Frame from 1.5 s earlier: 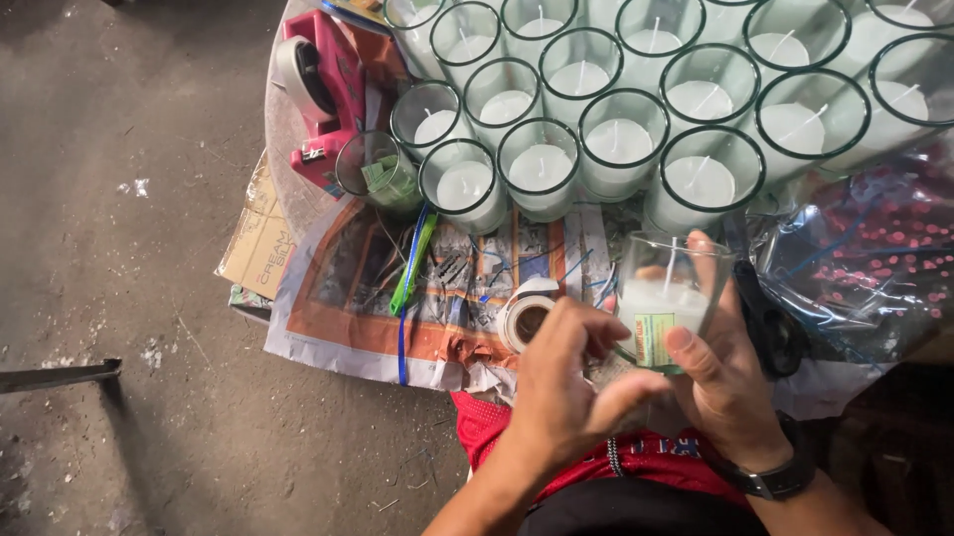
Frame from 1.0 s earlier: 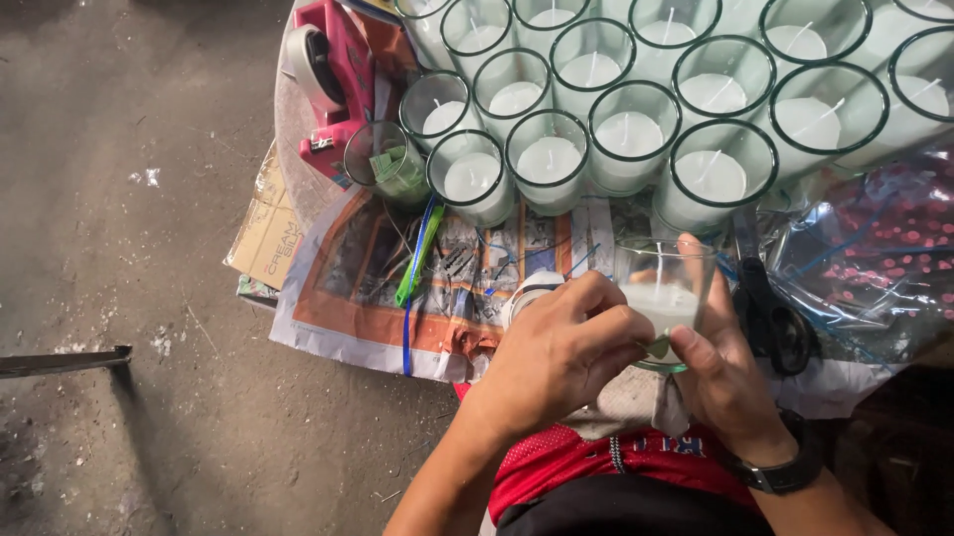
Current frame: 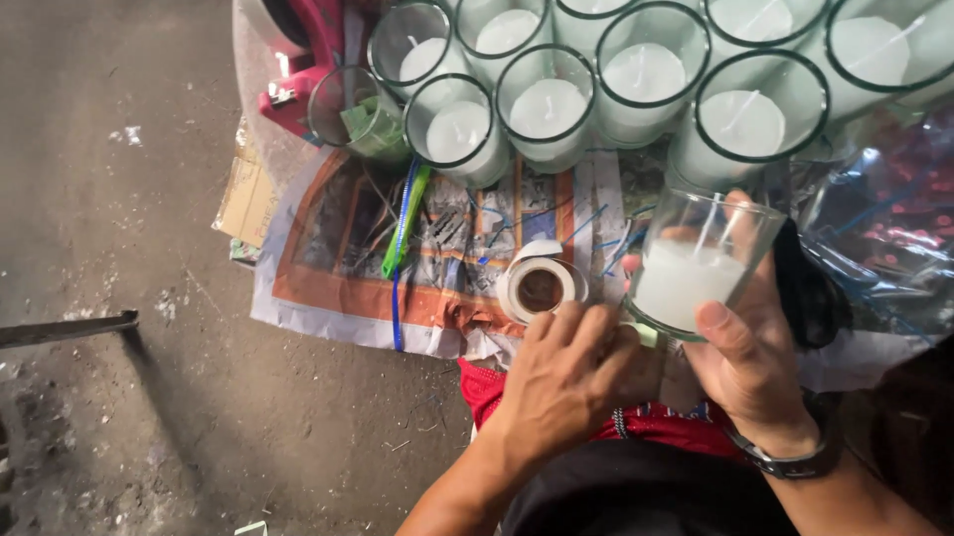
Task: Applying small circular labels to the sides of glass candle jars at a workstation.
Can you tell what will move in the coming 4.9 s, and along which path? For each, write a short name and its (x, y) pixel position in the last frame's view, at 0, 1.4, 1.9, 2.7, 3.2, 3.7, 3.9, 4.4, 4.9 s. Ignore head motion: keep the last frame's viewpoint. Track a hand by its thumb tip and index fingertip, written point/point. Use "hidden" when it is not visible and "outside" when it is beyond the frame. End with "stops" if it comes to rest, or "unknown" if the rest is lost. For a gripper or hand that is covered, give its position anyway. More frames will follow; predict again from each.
glass jar with white candle: (699, 265) (698, 280) (647, 309) (638, 314) (658, 291) (663, 277) stops
green rectangular label: (642, 335) (709, 318) (640, 366) (629, 373) (650, 347) (656, 324) stops
left hand: (632, 353)/(628, 336) (648, 314)/(627, 272) (625, 315)/(630, 203) (624, 333)/(636, 258) (446, 304)/(409, 256) (635, 328)/(605, 249) (653, 329)/(605, 229) (650, 329)/(590, 204) (646, 329)/(597, 206)
right hand: (710, 314)/(730, 201) (729, 320)/(701, 204) (646, 365)/(667, 235) (623, 378)/(654, 240) (668, 345)/(684, 216) (675, 322)/(687, 212) (675, 319)/(685, 210) (688, 333)/(678, 211) (674, 327)/(683, 212)

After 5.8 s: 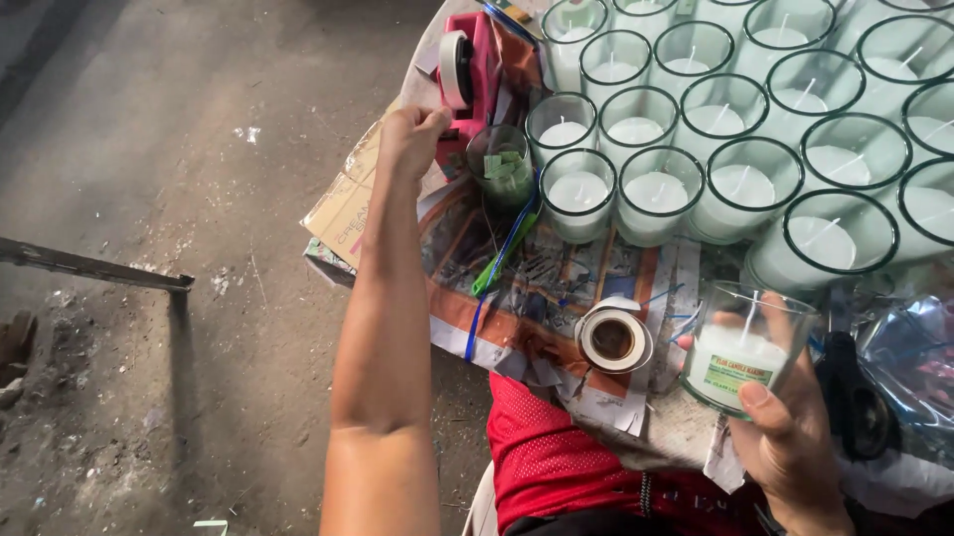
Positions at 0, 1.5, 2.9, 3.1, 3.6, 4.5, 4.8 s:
glass jar with white candle: (744, 350) (747, 345) (795, 357) (806, 352) (809, 345) (767, 370) (765, 368)
green rectangular label: (735, 380) (737, 373) (804, 392) (812, 385) (785, 372) (741, 398) (741, 398)
left hand: (446, 108)/(435, 131) (672, 340)/(697, 279) (712, 349)/(706, 271) (785, 457)/(768, 349) (815, 525)/(816, 407) (441, 107)/(418, 135) (444, 145)/(452, 156)
right hand: (748, 392)/(761, 295) (757, 381)/(770, 292) (828, 397)/(786, 294) (840, 396)/(800, 295) (827, 398)/(801, 321) (763, 412)/(811, 319) (764, 409)/(808, 316)

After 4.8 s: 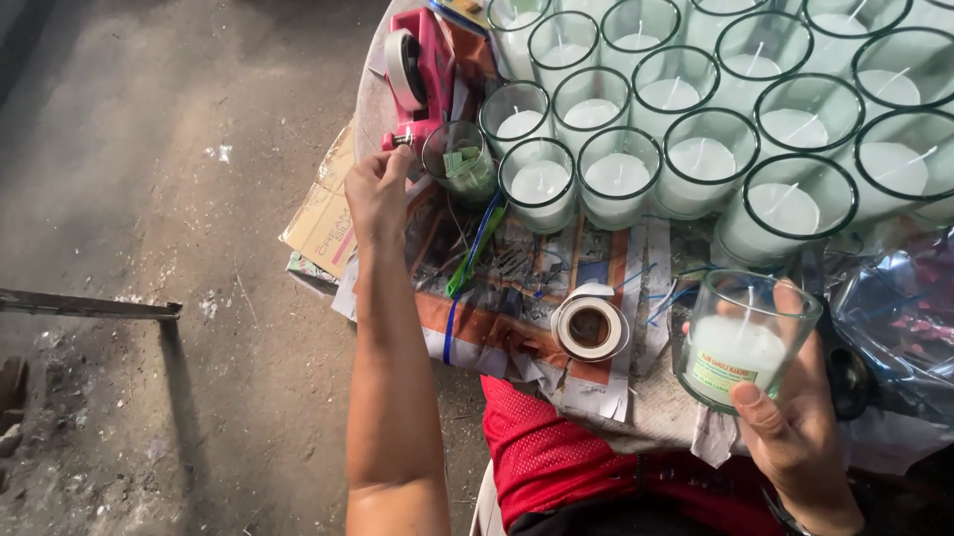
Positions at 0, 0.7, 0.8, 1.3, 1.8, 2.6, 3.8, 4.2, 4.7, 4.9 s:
glass jar with white candle: (744, 342) (707, 348) (716, 348) (718, 354) (710, 360) (722, 364) (732, 376) (722, 365) (710, 324) (700, 315)
left hand: (404, 148)/(414, 159) (667, 318)/(669, 321) (731, 359)/(737, 366) (773, 354)/(769, 365) (769, 368)/(769, 362) (739, 388)/(761, 298) (787, 364)/(777, 301) (758, 398)/(755, 285) (727, 359)/(761, 299) (614, 305)/(606, 298)
right hand: (745, 386)/(782, 286) (758, 362)/(733, 290) (759, 358)/(734, 291) (757, 360)/(743, 296) (760, 373)/(751, 317) (752, 409)/(725, 300) (709, 407)/(717, 365) (772, 369)/(743, 312) (768, 379)/(782, 309) (794, 398)/(809, 339)

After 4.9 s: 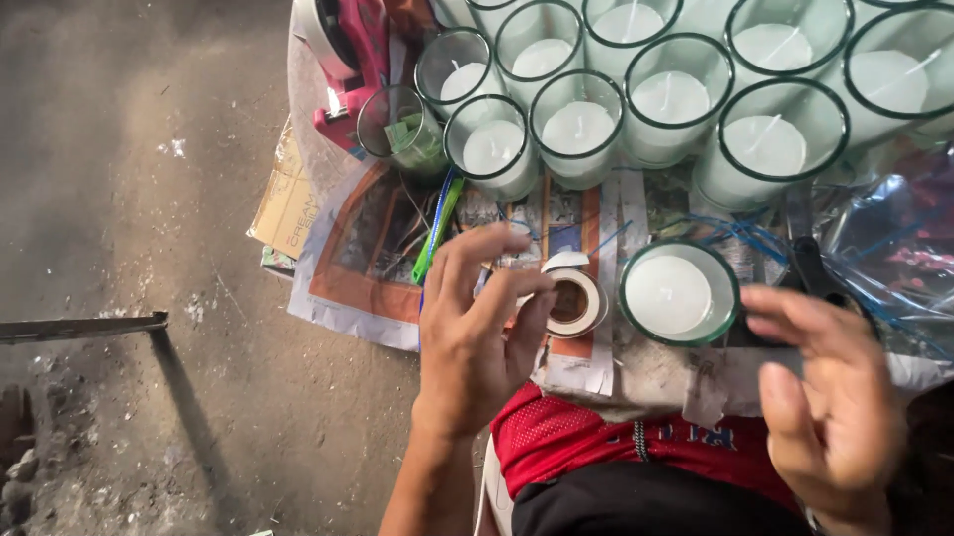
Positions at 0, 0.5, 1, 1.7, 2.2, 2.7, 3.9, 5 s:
glass jar with white candle: (675, 293) (675, 293) (675, 293) (675, 293) (675, 293) (675, 293) (675, 293) (676, 318)
white roll of round stickers: (568, 299) (567, 366) (590, 415) (594, 385) (566, 364) (519, 289) stops
small round picture sticker: hidden hidden (604, 435) (512, 385) (446, 350) (495, 387) (534, 363) (682, 324)
left hand: (566, 293)/(557, 287) (568, 408)/(558, 370) (545, 408)/(540, 386) (567, 407)/(558, 393) (435, 353)/(454, 353) (479, 382)/(485, 331) (511, 365)/(514, 364) (663, 325)/(652, 336)
right hand: (772, 368)/(786, 302) (632, 441)/(624, 399) (620, 458)/(621, 437) (598, 433)/(621, 419) (539, 397)/(566, 381) (531, 372)/(516, 341) (724, 397)/(730, 369) (721, 306)/(698, 236)

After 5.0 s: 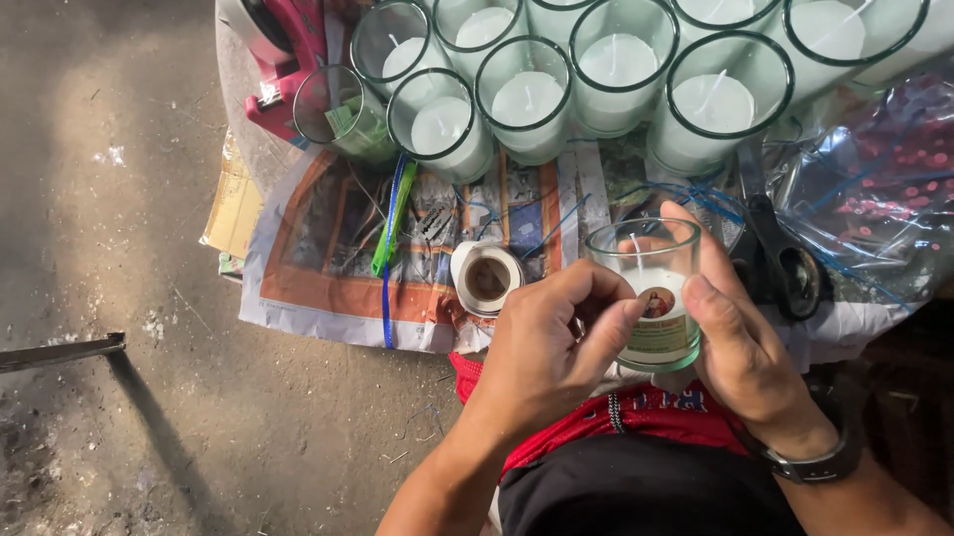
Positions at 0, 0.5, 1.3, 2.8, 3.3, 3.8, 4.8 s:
glass jar with white candle: (650, 295) (639, 295) (634, 305) hidden outside outside outside
green rectangular label: (656, 333) (647, 335) (637, 350) hidden hidden hidden hidden
small round picture sticker: (656, 302) (638, 298) (633, 315) hidden hidden hidden hidden
left hand: (637, 305)/(626, 317) (617, 305)/(606, 316) (633, 313)/(579, 314) unknown
right hand: (694, 280)/(666, 208) (681, 286)/(658, 209) (673, 310)/(662, 220) unknown

